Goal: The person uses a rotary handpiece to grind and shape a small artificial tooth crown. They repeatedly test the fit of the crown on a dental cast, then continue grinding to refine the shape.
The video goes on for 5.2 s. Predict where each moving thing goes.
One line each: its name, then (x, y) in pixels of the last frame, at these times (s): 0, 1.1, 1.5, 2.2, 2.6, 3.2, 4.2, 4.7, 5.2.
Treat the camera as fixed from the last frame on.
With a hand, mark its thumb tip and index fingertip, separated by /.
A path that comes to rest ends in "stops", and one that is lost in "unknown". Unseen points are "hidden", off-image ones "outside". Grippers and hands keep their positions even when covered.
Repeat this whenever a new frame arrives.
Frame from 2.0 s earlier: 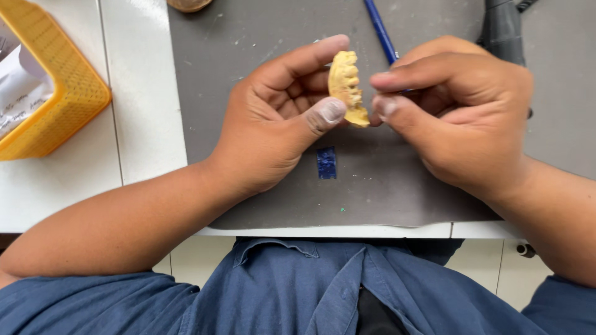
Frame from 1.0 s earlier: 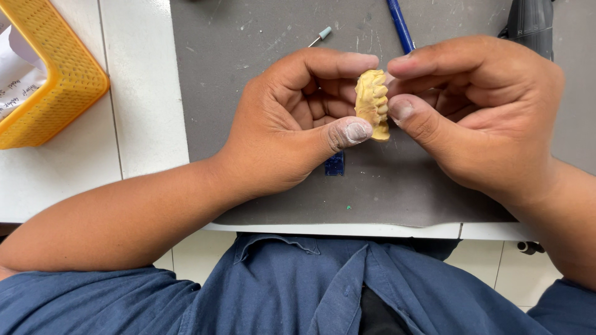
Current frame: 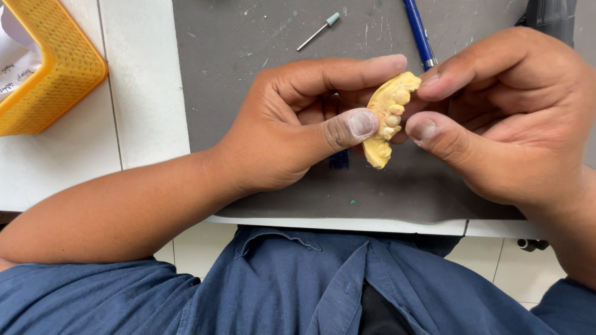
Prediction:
yellow dental cast: (387, 116) (361, 145) (359, 147) (368, 136) (362, 126) hidden hidden outside outside
small ivory tooth crown: (392, 121) (371, 149) (369, 153) (380, 142) (374, 134) outside outside outside outside
left hand: (367, 125)/(387, 78) (358, 117)/(383, 117) (360, 119)/(382, 117) (369, 163)/(374, 125) (365, 153)/(351, 126) unknown
right hand: (424, 122)/(443, 88) (378, 164)/(398, 129) (379, 166)/(397, 135) (380, 160)/(418, 129) (383, 149)/(408, 123) (544, 170)/outside unknown

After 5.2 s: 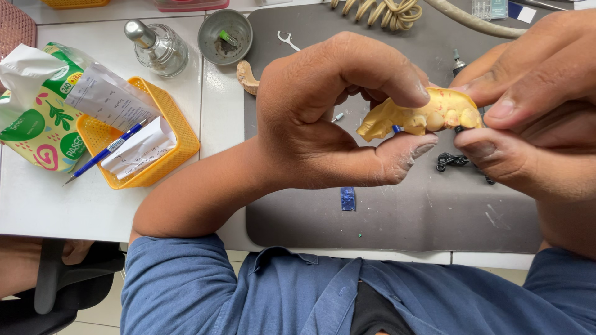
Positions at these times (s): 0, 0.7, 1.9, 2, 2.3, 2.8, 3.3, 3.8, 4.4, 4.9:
yellow dental cast: (424, 111) (417, 112) (412, 53) (412, 53) (417, 46) (404, 77) stops
small ivory tooth crown: (434, 121) (427, 119) (406, 62) (405, 63) (412, 75) (364, 132) (374, 128) (376, 127) (377, 127) (379, 144)
black rotary handpiece: (460, 68) (460, 68) (460, 68) (460, 68) (460, 68) (475, 104) (424, 110) (401, 115) (399, 103) (394, 125)
left hand: (421, 150)/(405, 95) (415, 135)/(404, 100) (395, 67)/(396, 51) (395, 67)/(394, 54) (402, 79)/(399, 68) (364, 139)/(362, 128) (371, 134)/(369, 123) (375, 138)/(370, 129) (375, 137)/(366, 123) (379, 157)/(366, 145)
right hand: (464, 139)/(502, 110) (454, 131)/(493, 111) (432, 74)/(463, 71) (432, 73)/(460, 71) (427, 64)/(441, 61) (470, 102)/(505, 100) (442, 117)/(446, 112) (382, 135)/(387, 126) (395, 131)/(400, 134) (380, 173)/(423, 139)

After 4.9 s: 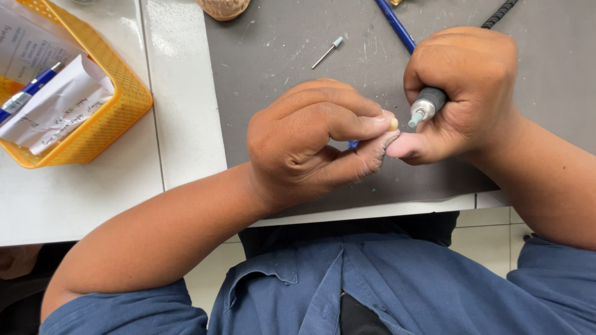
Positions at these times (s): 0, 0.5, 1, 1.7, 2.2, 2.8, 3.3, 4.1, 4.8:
small ivory tooth crown: (393, 124) (387, 127) (383, 123) (382, 121) (381, 118) (381, 121) (379, 116) (378, 121) (353, 91)
black rotary handpiece: (428, 103) (417, 105) (414, 105) (412, 103) (411, 105) (408, 104) (409, 103) (417, 107) (463, 89)
left hand: (390, 139)/(376, 128) (385, 141)/(368, 136) (383, 139)/(362, 130) (380, 142)/(361, 134) (376, 138)/(361, 127) (377, 139)/(361, 129) (375, 138)/(364, 124) (367, 144)/(354, 136) (345, 102)/(344, 94)
right hand: (379, 149)/(429, 100) (380, 157)/(423, 99) (378, 150)/(420, 98) (378, 150)/(416, 97) (378, 148)/(417, 98) (377, 150)/(414, 99) (375, 146)/(415, 100) (375, 150)/(415, 102) (409, 103)/(444, 98)

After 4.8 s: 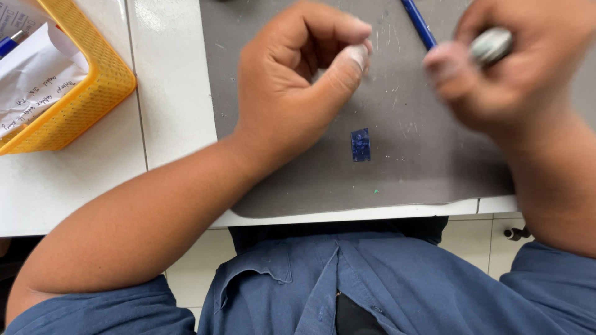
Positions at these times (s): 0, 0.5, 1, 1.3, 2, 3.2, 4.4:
small ivory tooth crown: (370, 50) (355, 36) (386, 24) (402, 51) (403, 65) (406, 76) (404, 74)
black rotary handpiece: (492, 47) (548, 42) (498, 57) (484, 84) (479, 93) (477, 97) (480, 107)
left hand: (363, 57)/(363, 47) (340, 61)/(321, 46) (371, 27)/(355, 47) (392, 50)/(391, 64) (389, 78)/(389, 79) (390, 74)/(391, 88) (389, 74)/(396, 76)
right hand: (429, 66)/(464, 64) (495, 29)/(485, 64) (440, 49)/(454, 44) (406, 62)/(425, 36) (411, 78)/(422, 52) (402, 95)/(421, 64) (402, 96)/(418, 67)

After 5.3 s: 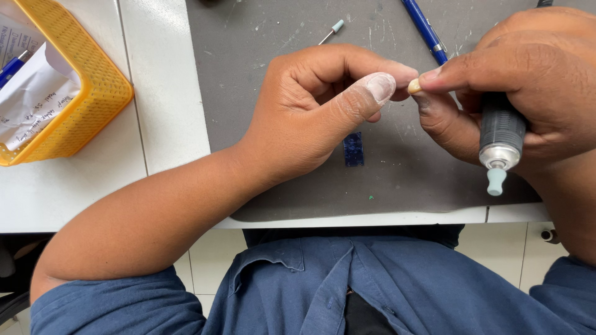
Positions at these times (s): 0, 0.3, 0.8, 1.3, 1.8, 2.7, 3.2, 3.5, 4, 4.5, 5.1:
small ivory tooth crown: (414, 87) (410, 88) (412, 92) (413, 90) (413, 93) (422, 109) (419, 109) (419, 109) stops
black rotary handpiece: (502, 133) (498, 134) (503, 135) (493, 148) (516, 110) (460, 87) (457, 91) (458, 91) (457, 85) (459, 82) (455, 86)
left hand: (380, 92)/(398, 85) (393, 106)/(396, 96) (393, 107)/(400, 96) (392, 109)/(398, 93) (396, 116)/(399, 101) (399, 129)/(407, 119) (399, 128)/(405, 117) (399, 128)/(403, 121) (397, 119)/(401, 119) stops
right hand: (416, 113)/(424, 78) (415, 113)/(426, 79) (422, 121)/(424, 84) (418, 123)/(429, 93) (429, 141)/(470, 85) (406, 141)/(462, 79) (404, 134)/(462, 83) stops

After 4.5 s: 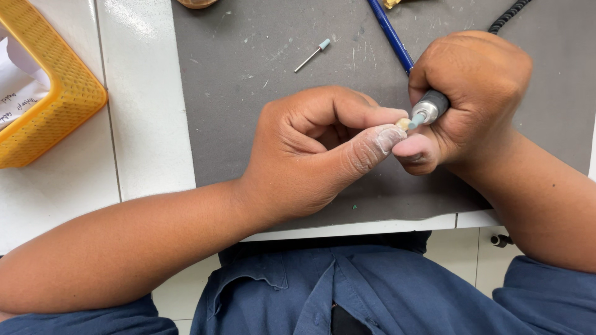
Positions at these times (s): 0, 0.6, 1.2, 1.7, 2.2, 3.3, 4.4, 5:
small ivory tooth crown: (402, 124) (399, 126) (397, 127) (399, 138) (400, 142) (398, 137) (395, 127) (394, 127)
black rotary handpiece: (431, 106) (427, 109) (428, 114) (437, 118) (432, 119) (428, 119) (434, 114) (425, 114)
left hand: (383, 139)/(385, 139) (379, 141)/(382, 140) (379, 142)/(384, 140) (381, 151)/(388, 141) (383, 156)/(389, 137) (383, 151)/(386, 136) (376, 138)/(385, 136) (375, 140)/(381, 138)
right hand: (390, 150)/(431, 103) (386, 150)/(429, 104) (380, 150)/(431, 104) (377, 163)/(436, 106) (381, 167)/(433, 106) (383, 160)/(429, 101) (371, 154)/(438, 103) (372, 151)/(433, 103)

